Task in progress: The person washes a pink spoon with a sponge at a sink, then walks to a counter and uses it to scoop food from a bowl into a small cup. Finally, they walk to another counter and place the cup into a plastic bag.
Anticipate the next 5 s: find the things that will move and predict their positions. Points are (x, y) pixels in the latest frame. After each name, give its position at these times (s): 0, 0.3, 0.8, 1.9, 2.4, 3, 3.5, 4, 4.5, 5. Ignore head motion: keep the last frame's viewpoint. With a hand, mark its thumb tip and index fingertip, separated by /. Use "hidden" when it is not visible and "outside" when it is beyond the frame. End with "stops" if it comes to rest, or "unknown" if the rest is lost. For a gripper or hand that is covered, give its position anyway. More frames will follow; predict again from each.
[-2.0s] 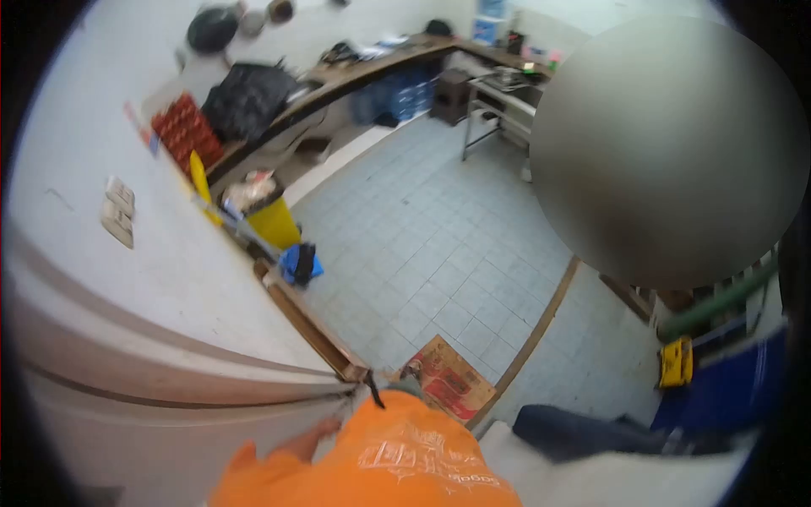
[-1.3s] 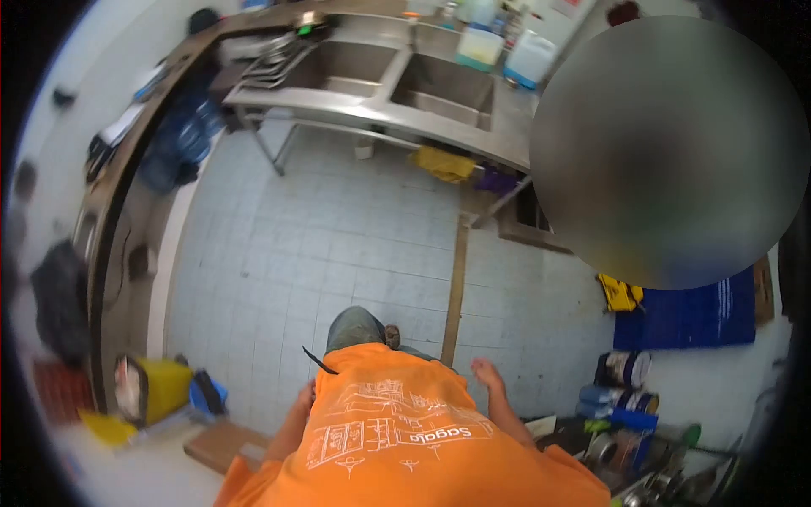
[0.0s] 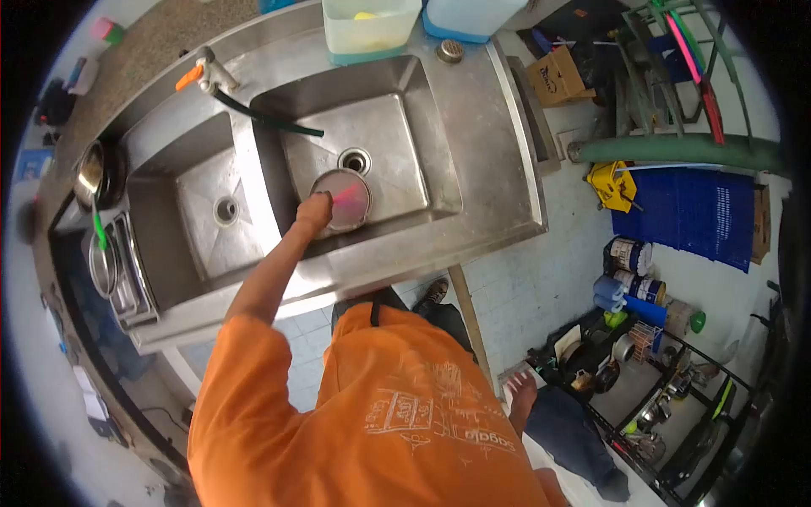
pink plastic spoon: (342, 196) (343, 200) (326, 193) (352, 142) (347, 136) (352, 127) (353, 126) (339, 128) (339, 121) (340, 120)
yellow sponge: (365, 15) (365, 15) (365, 15) (365, 15) (365, 15) (365, 15) (365, 15) (401, 38) outside (401, 82)
orange tap handle: (189, 79) (189, 79) (205, 71) (191, 86) stops
left hand: (333, 211)/(327, 210) (333, 212)/(333, 208) (313, 206)/(314, 212) (341, 164)/(347, 167) (335, 150)/(336, 152) (342, 129)/(360, 137) (356, 138)/(356, 137) (340, 147)/(347, 154) (337, 139)/(345, 142) (340, 139)/(348, 145)
right hand: (525, 378)/(522, 371) (442, 279)/(441, 275) (176, 112)/(167, 105) (363, 134)/(367, 127) (347, 148)/(346, 156) (358, 147)/(360, 138) outside (382, 36)/(375, 36) outside (428, 76)/(418, 62)

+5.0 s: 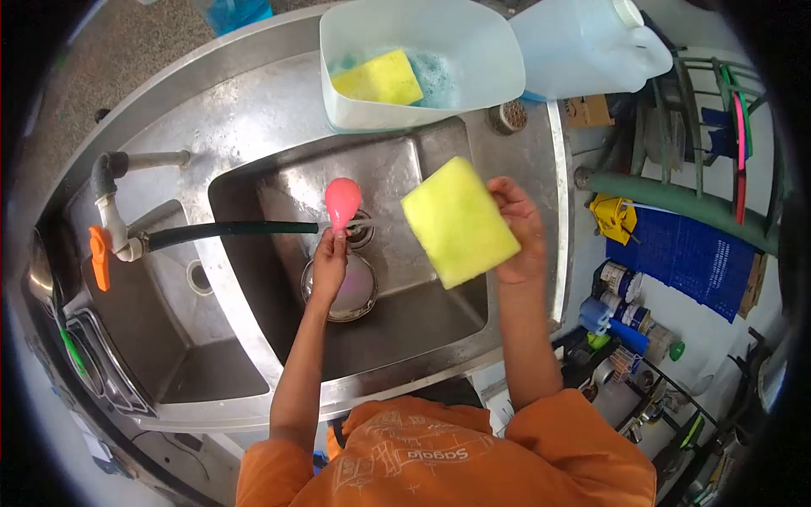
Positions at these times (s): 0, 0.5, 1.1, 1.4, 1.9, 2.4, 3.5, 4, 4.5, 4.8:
pink plastic spoon: (342, 205) (345, 218) (349, 234) (349, 234) (349, 235) (343, 199) (343, 188) (339, 186) (341, 216) (339, 203)
yellow sponge: (459, 222) (354, 197) (382, 192) (337, 223) (378, 188) (388, 209) (333, 202) (339, 201) (336, 183) (353, 174)
left hand: (341, 230)/(352, 236) (358, 250)/(354, 241) (342, 262)/(339, 263) (347, 256)/(345, 258) (341, 263)/(342, 265) (335, 216)/(332, 215) (337, 220)/(335, 224) (339, 219)/(340, 217) (344, 227)/(339, 226) (334, 224)/(333, 227)
right hand: (504, 223)/(490, 184) (346, 220)/(342, 202) (392, 167)/(382, 187) (333, 225)/(342, 216) (373, 173)/(381, 178) (394, 194)/(390, 193) (344, 200)/(342, 200) (346, 203)/(348, 197) (343, 189)/(340, 180) (361, 175)/(360, 166)

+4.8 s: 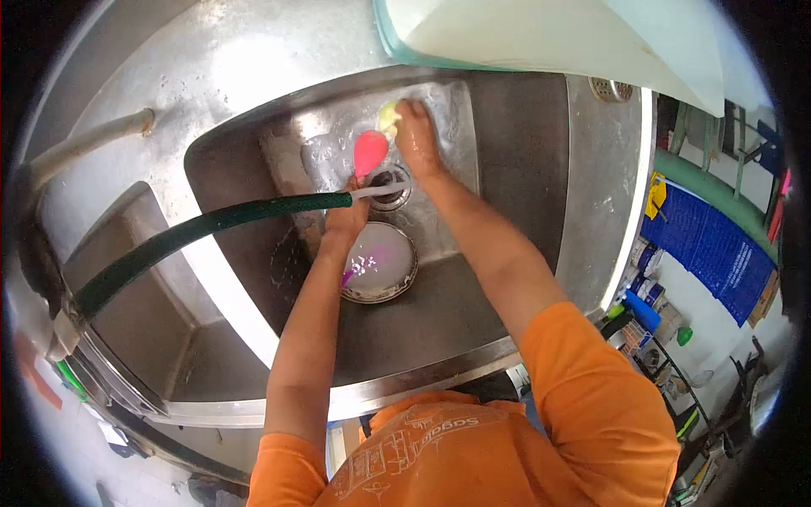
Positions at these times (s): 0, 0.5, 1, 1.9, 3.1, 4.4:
pink plastic spoon: (369, 155) (368, 162) (364, 157) (365, 159) (393, 191) (395, 198)
yellow sponge: (390, 120) (368, 129) (378, 129) (372, 126) (416, 136) (416, 136)
left hand: (363, 183)/(360, 185) (365, 182)/(361, 181) (362, 180)/(359, 183) (360, 184)/(354, 184) (394, 222)/(394, 224) (395, 228)/(391, 235)
right hand: (400, 122)/(399, 110) (382, 130)/(376, 119) (387, 134)/(388, 122) (386, 126)/(379, 114) (401, 193)/(393, 192) (407, 178)/(400, 187)

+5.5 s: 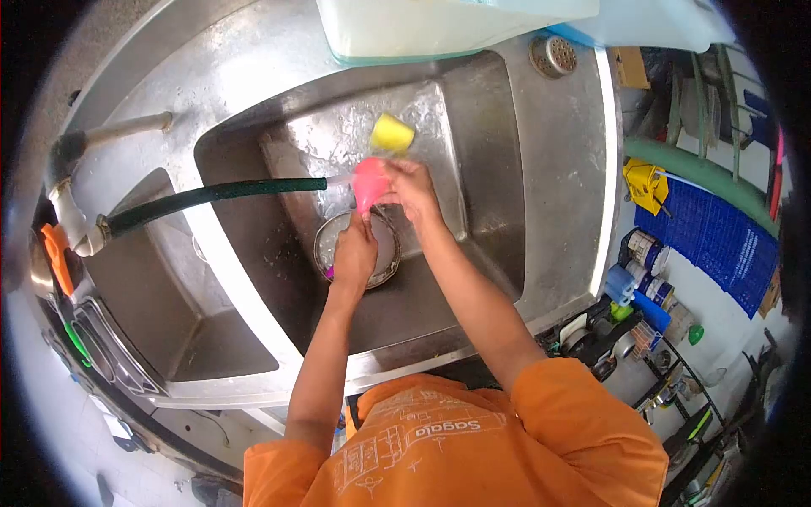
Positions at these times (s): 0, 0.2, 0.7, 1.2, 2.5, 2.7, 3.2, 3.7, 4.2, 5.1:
yellow sponge: (392, 133) (392, 133) (381, 132) (374, 166) (405, 169) (430, 162) (407, 171) (389, 158) (417, 147) (385, 176)
right hand: (382, 159)/(378, 166) (402, 150)/(394, 151) (388, 137)/(389, 121) (379, 163)/(382, 140) (400, 161)/(398, 166) (438, 158)/(421, 161) (418, 156)/(403, 147) (384, 160)/(386, 154) (422, 138)/(416, 138) (375, 182)/(377, 161)

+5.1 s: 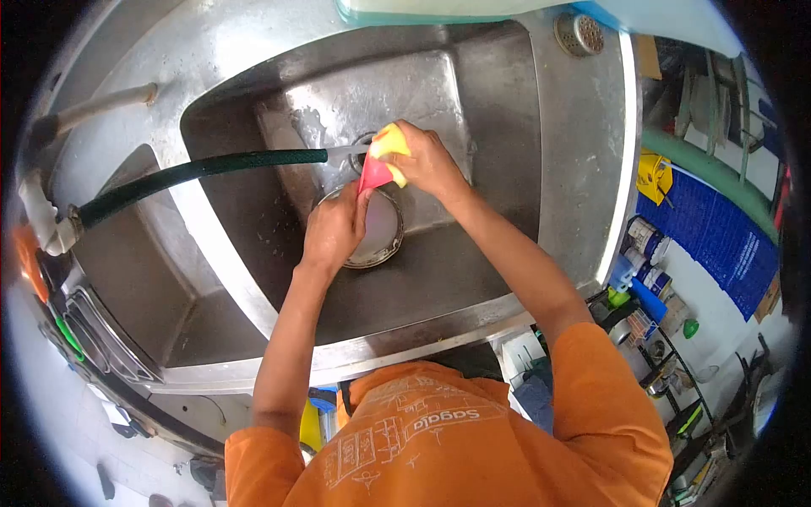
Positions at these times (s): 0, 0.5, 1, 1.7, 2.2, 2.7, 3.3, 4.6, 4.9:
pink plastic spoon: (373, 174) (366, 142) (352, 124) (361, 152) (364, 139) (385, 156) (387, 180) (370, 185) (383, 219)
yellow sponge: (392, 148) (421, 139) (392, 140) (376, 134) (404, 149) (397, 150) (392, 141) (426, 129) (372, 179)
left hand: (369, 194)/(359, 196) (362, 176)/(359, 182) (354, 160)/(354, 156) (365, 190)/(358, 206) (364, 178)/(375, 196) (378, 184)/(383, 209) (368, 204)/(372, 229) (349, 223)/(351, 255) (371, 221)/(376, 251)
right hand: (381, 154)/(384, 132) (444, 133)/(421, 126) (413, 130)/(396, 123) (369, 124)/(376, 133) (434, 121)/(400, 131) (402, 116)/(383, 135) (373, 115)/(390, 124) (433, 88)/(422, 115) (356, 195)/(368, 173)

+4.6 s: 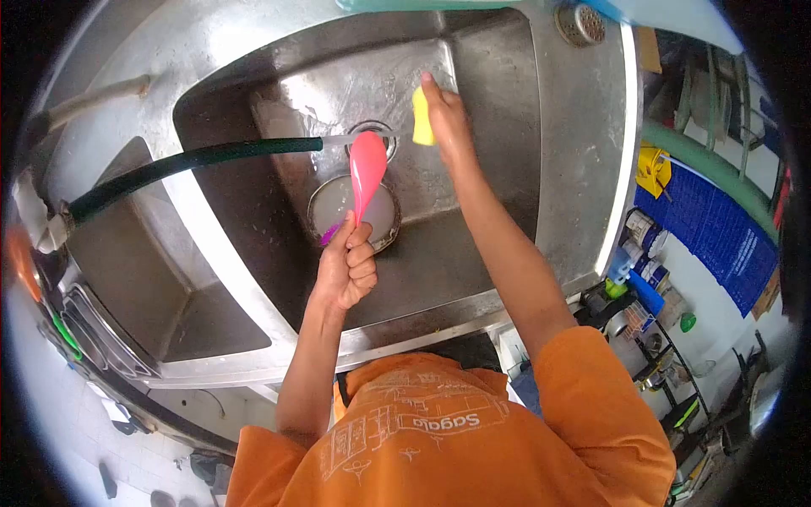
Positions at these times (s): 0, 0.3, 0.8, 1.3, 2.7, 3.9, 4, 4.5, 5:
pink plastic spoon: (366, 172) (379, 207) (365, 199) (360, 163) (372, 161) (375, 153) (376, 160) (391, 183) (388, 161)
yellow sponge: (423, 117) (367, 165) (475, 64) (732, 137) outside (457, 110) (397, 125) (395, 146) (414, 122)
left hand: (345, 212)/(347, 244) (367, 209)/(372, 240) (345, 237)/(354, 268) (346, 204)/(336, 235) (352, 186)/(349, 213) (352, 180)/(345, 213) (354, 181)/(348, 214) (377, 191)/(375, 230) (360, 196)/(361, 235)
right hand: (430, 75)/(419, 102) (351, 182)/(364, 160) (476, 30)/(466, 52) (771, 188)/(755, 128) outside (457, 120)/(468, 85) (402, 137)/(405, 104) (368, 159)/(385, 158) (426, 106)/(413, 107)

